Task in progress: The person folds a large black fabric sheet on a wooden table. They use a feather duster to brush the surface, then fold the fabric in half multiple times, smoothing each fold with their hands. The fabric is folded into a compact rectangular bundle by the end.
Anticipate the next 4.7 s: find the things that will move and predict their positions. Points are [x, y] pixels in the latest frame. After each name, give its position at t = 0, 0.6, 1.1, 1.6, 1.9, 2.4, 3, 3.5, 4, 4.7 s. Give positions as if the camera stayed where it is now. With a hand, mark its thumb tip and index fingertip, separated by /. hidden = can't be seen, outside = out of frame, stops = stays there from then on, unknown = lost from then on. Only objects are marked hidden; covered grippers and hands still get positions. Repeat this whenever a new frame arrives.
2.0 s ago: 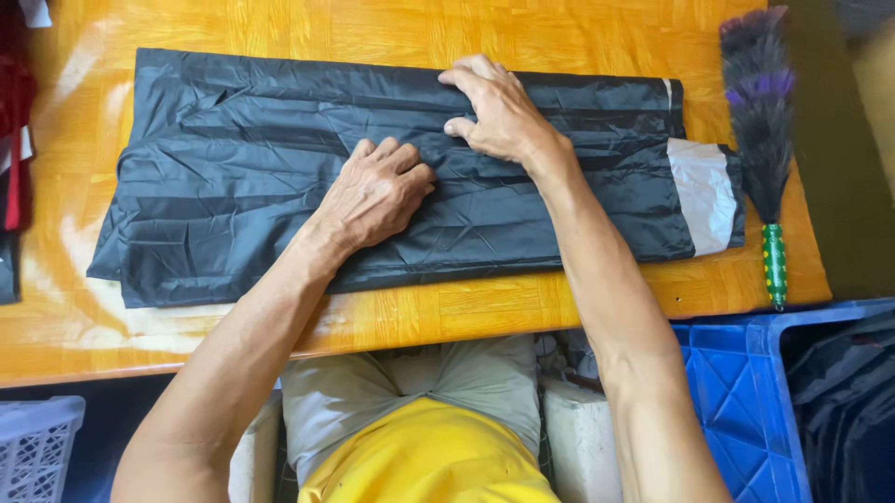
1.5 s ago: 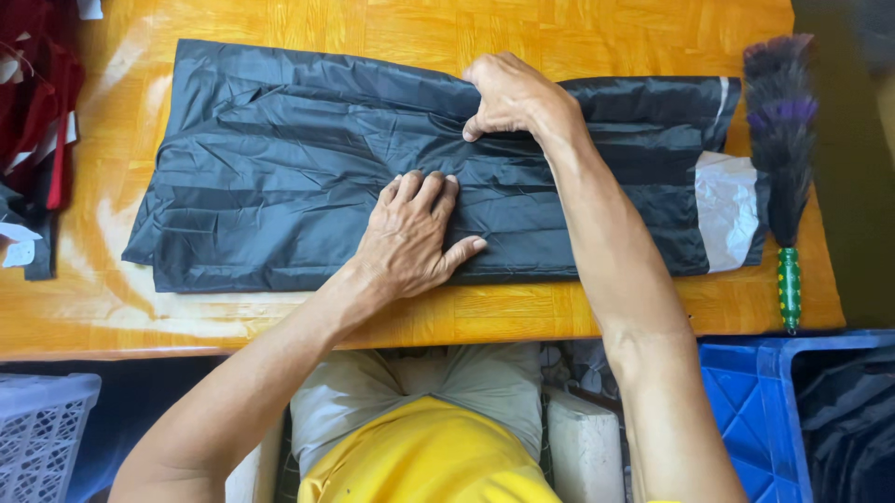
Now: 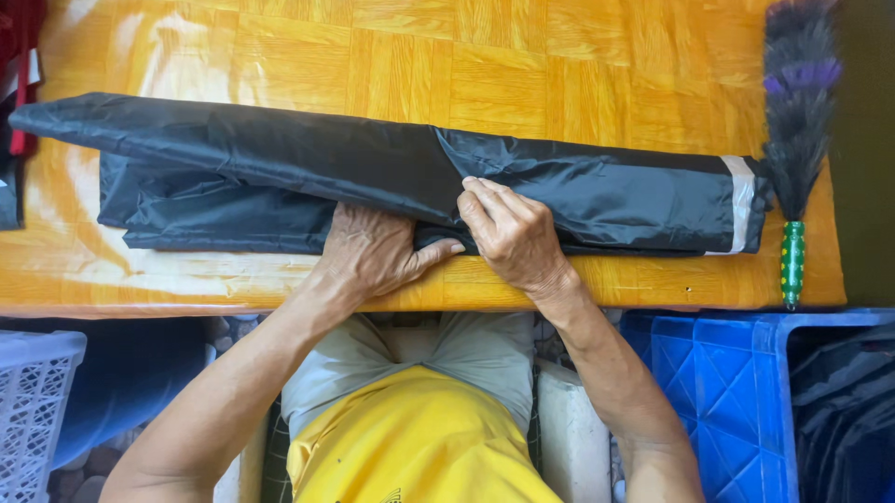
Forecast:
black fabric with silver stripe: [420, 184] [426, 174] [430, 170] [436, 161] [450, 120] stops
left hand: [462, 246]/[437, 193] [462, 271]/[425, 163] [458, 221]/[430, 158] [453, 215]/[427, 151] [458, 204]/[426, 127] [460, 204]/[427, 125] [459, 191]/[443, 127] [450, 191]/[378, 100] [451, 201]/[464, 152] [448, 197]/[428, 126]
right hand: [464, 204]/[463, 199] [485, 169]/[470, 154] [484, 175]/[466, 156] [482, 137]/[467, 116] [482, 65]/[470, 14] [457, 91]/[464, 64] [453, 69]/[463, 57] [450, 71]/[457, 51] [447, 73]/[472, 16] [528, 175]/[558, 123]

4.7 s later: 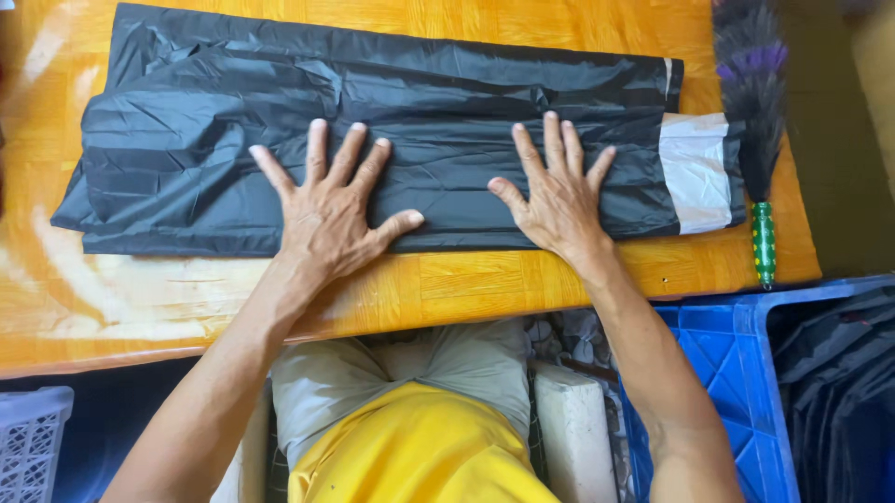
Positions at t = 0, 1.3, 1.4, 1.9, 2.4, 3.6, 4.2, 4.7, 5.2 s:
black fabric with silver stripe: [406, 144] [392, 143] [397, 142] [406, 142] [401, 176] [385, 191] [391, 187] [396, 193] [405, 193]
left hand: [413, 216]/[386, 149] [448, 211]/[427, 153] [447, 211]/[426, 153] [447, 210]/[425, 152] [437, 211]/[421, 178] [410, 231]/[398, 191] [241, 210]/[233, 206] [152, 213]/[149, 177] [176, 206]/[87, 188]
right hand: [491, 185]/[515, 131] [452, 146]/[467, 45] [437, 132]/[429, 31] [433, 109]/[445, 69] [425, 176]/[435, 180] [432, 218]/[434, 210] [431, 229]/[402, 194] [405, 251]/[392, 208] [409, 248]/[396, 208]

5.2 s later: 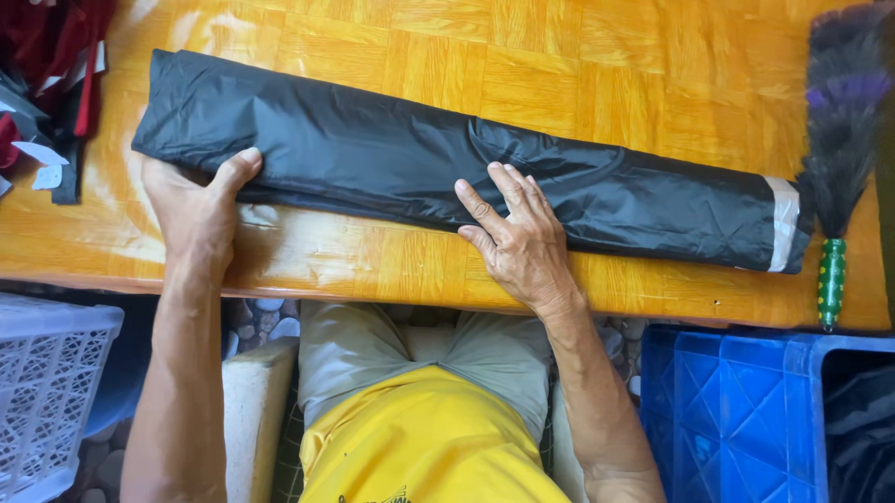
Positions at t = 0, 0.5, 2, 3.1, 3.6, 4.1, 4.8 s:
black fabric with silver stripe: [468, 173] [455, 176] [416, 164] [474, 175] [470, 177] [476, 180] [452, 177]
left hand: [255, 152]/[181, 123] [423, 209]/[441, 184] [454, 234]/[463, 179] [427, 185]/[405, 107] [412, 179]/[395, 101] [366, 142]/[358, 87] [316, 137]/[288, 76]
right hand: [462, 229]/[457, 187] [459, 231]/[457, 187] [571, 245]/[615, 230] [444, 180]/[457, 122] [435, 179]/[455, 117] [367, 172]/[381, 104] [347, 175]/[360, 102]

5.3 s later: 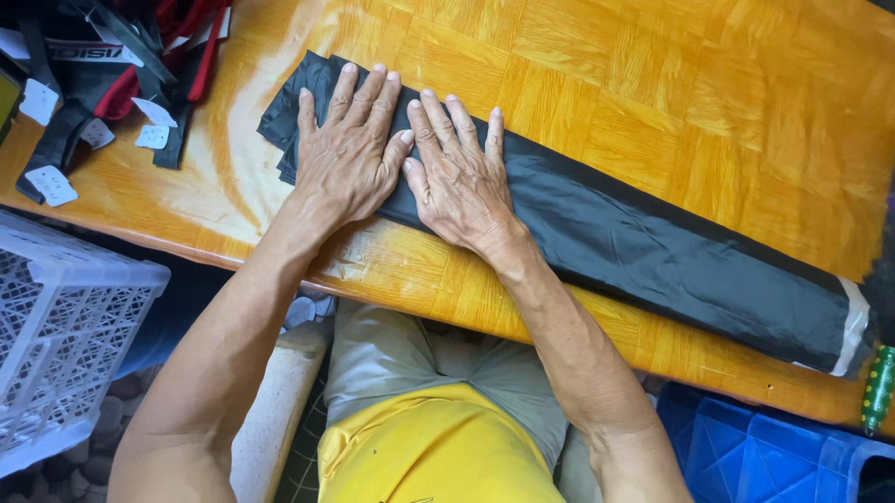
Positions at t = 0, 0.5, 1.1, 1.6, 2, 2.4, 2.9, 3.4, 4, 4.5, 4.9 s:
black fabric with silver stripe: [548, 217] [545, 215] [547, 216] [554, 216] [556, 213] [549, 205] [516, 202] [529, 212] [534, 214] [495, 206] [520, 218]
left hand: [409, 135]/[394, 80] [389, 109]/[336, 52] [319, 69]/[282, 37] [456, 148]/[451, 91] [487, 177]/[460, 100] [559, 263]/[569, 161] [538, 250]/[550, 163] [635, 282]/[644, 208] [646, 294]/[666, 224] [716, 303]/[735, 271] [716, 298]/[746, 275]
right hand: [406, 169]/[412, 109] [377, 187]/[397, 108] [375, 190]/[392, 115] [400, 206]/[448, 113] [495, 244]/[561, 163] [513, 244]/[560, 163] [550, 259]/[607, 179] [639, 241]/[664, 196] [734, 267]/[774, 236] [740, 271]/[767, 238] [834, 380]/outside

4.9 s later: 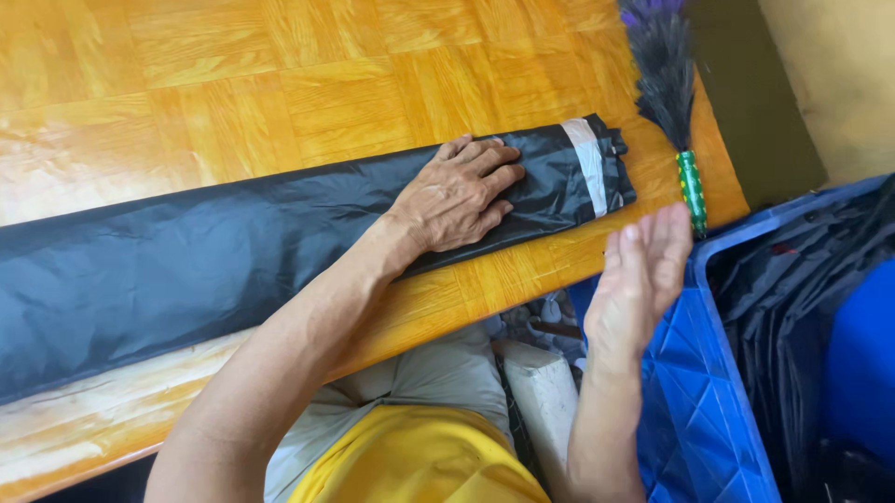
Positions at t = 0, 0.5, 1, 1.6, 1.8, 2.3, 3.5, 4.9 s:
black fabric with silver stripe: [280, 249] [287, 247] [285, 244] [251, 252] [244, 258] [241, 255] [198, 266] [185, 267]
left hand: [508, 208]/[521, 171] [514, 200]/[523, 170] [515, 208]/[530, 174] [506, 169]/[517, 155] [479, 127]/[485, 89] [478, 153]/[495, 130] [441, 219]/[450, 171] [408, 201]/[406, 198]
right hand: [628, 228]/[675, 202] [597, 223]/[568, 211] [541, 181]/[595, 156] [537, 210]/[536, 188] [530, 216]/[512, 171] [514, 155]/[497, 118] [456, 184]/[467, 130] [474, 232]/[513, 195]

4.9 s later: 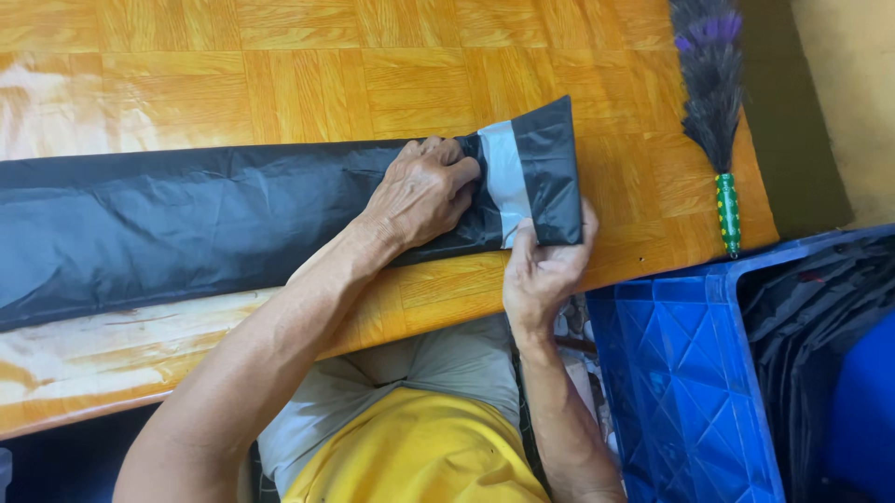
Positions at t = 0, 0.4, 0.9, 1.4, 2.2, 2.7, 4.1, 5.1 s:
black fabric with silver stripe: [259, 219] [224, 223] [197, 224] [186, 228] [185, 224] [172, 227] [167, 227] [235, 214]
left hand: [467, 187]/[466, 183] [459, 188]/[458, 185] [425, 172]/[434, 170] [358, 141]/[371, 179] [363, 177]/[349, 177] [353, 179]/[335, 160] [366, 165]/[332, 138] [375, 182]/[368, 127]
right hand: [528, 221]/[572, 190] [473, 222]/[504, 179] [474, 237]/[475, 168] [458, 235]/[418, 184] [459, 256]/[456, 170] [425, 206]/[451, 132] [339, 232]/[373, 137] [374, 216]/[382, 135]

